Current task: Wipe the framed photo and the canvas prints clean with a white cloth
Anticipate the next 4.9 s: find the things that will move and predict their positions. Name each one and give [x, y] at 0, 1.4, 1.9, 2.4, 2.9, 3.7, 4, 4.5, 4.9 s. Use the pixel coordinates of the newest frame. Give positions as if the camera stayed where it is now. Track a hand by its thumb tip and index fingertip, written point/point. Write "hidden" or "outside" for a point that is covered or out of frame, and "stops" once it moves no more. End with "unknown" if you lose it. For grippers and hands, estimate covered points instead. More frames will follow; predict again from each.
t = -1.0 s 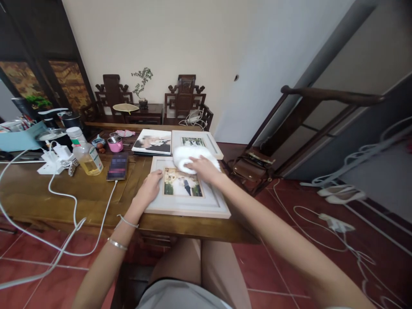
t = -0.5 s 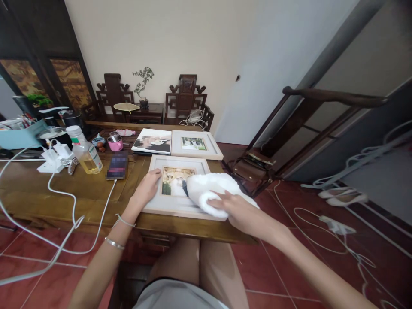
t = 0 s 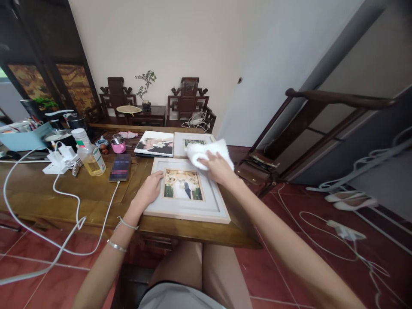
white cloth: [209, 154] [205, 205] [199, 164] [194, 197] [190, 166] [191, 165] [178, 173] [220, 200] [207, 199]
left hand: [158, 180]/[165, 176] [160, 180]/[167, 174] [159, 180]/[166, 174] [159, 180]/[167, 174] [160, 179]/[167, 174] [161, 179]/[167, 173] [158, 170]/[161, 164] [157, 180]/[164, 175] [156, 182]/[166, 177]
right hand: [211, 167]/[198, 160] [221, 233]/[187, 219] [196, 179]/[182, 171] [204, 218]/[177, 210] [189, 182]/[173, 176] [188, 180]/[173, 171] [171, 187]/[156, 181] [223, 225]/[194, 214] [211, 225]/[183, 213]

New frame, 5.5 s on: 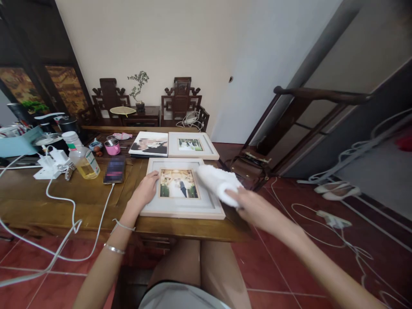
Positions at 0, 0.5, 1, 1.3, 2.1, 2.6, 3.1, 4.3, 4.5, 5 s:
white cloth: [219, 183] [203, 170] [208, 188] [201, 158] [199, 181] [196, 172] [201, 196] [175, 140] [163, 159] [208, 166]
right hand: [245, 205]/[221, 197] [208, 185]/[190, 179] [216, 209]/[194, 196] [203, 170]/[190, 161] [202, 199]/[184, 185] [200, 188]/[182, 184] [211, 215]/[187, 213] [172, 155]/[162, 153] [164, 171]/[155, 170] [217, 177]/[198, 176]

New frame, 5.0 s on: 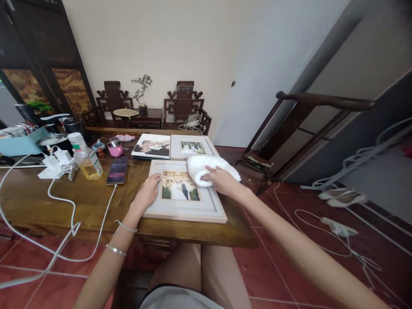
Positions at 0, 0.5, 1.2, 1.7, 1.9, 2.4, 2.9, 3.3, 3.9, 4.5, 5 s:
white cloth: [210, 169] [218, 180] [205, 204] [201, 161] [201, 174] [198, 181] [197, 182] [189, 210] [197, 171] [190, 179] [179, 192]
left hand: [155, 184]/[163, 179] [155, 184]/[163, 180] [155, 184]/[163, 180] [154, 185]/[164, 180] [154, 185]/[164, 180] [154, 186]/[164, 180] [154, 185]/[163, 180] [155, 185]/[164, 180] [154, 185]/[164, 180] [154, 185]/[164, 180] [156, 180]/[162, 171]
right hand: [219, 180]/[200, 179] [236, 188]/[212, 182] [221, 223]/[192, 215] [200, 176]/[187, 166] [204, 190]/[186, 184] [205, 200]/[185, 191] [206, 200]/[185, 193] [215, 234]/[181, 229] [202, 186]/[182, 182] [194, 196]/[173, 187] [188, 211]/[162, 208]

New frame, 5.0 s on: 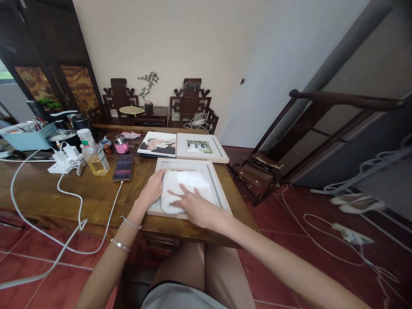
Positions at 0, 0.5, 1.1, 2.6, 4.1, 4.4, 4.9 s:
white cloth: [185, 191] [186, 174] [217, 196] [228, 211] [233, 181] [205, 163] [207, 203]
left hand: [161, 178]/[167, 169] [162, 173]/[166, 167] [158, 183]/[168, 173] stops
right hand: [194, 210]/[168, 206] [183, 191]/[168, 182] [218, 218]/[193, 209] [257, 234]/[223, 224] [248, 186]/[222, 175] [205, 176]/[191, 167] [223, 229]/[191, 214]

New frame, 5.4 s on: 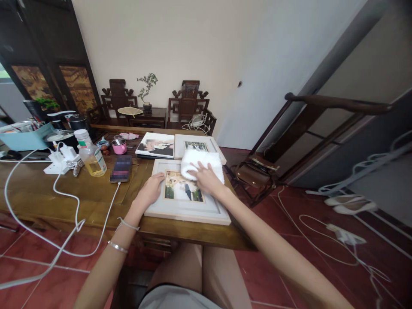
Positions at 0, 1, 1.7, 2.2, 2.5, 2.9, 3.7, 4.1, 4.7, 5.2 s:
white cloth: [202, 165] [199, 173] [193, 166] [192, 200] [193, 170] [179, 181] [187, 205] [213, 209] [211, 173] [218, 183]
left hand: [157, 184]/[167, 177] [156, 185]/[167, 177] [156, 185]/[167, 176] [157, 184]/[166, 176] [161, 179]/[166, 170] [160, 173]/[162, 165] [158, 184]/[166, 177] stops
right hand: [202, 180]/[187, 171] [201, 190]/[182, 182] [191, 182]/[177, 173] [204, 215]/[175, 214] [192, 186]/[175, 176] [177, 200]/[157, 193] [191, 234]/[168, 229] [224, 242]/[198, 234] [217, 189]/[197, 181] [230, 191]/[218, 182]

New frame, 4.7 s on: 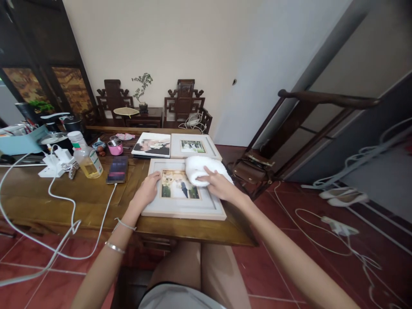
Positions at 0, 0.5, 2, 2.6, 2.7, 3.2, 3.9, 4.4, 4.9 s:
white cloth: [207, 171] [213, 180] [229, 170] [209, 190] [213, 204] [203, 161] [201, 183] [198, 191] [189, 165]
right hand: [213, 186]/[194, 179] [225, 188]/[213, 179] [245, 174]/[224, 172] [223, 209]/[195, 201] [233, 228]/[198, 218] [203, 174]/[190, 164] [204, 201]/[184, 191] [206, 208]/[181, 204] [188, 179]/[173, 172]

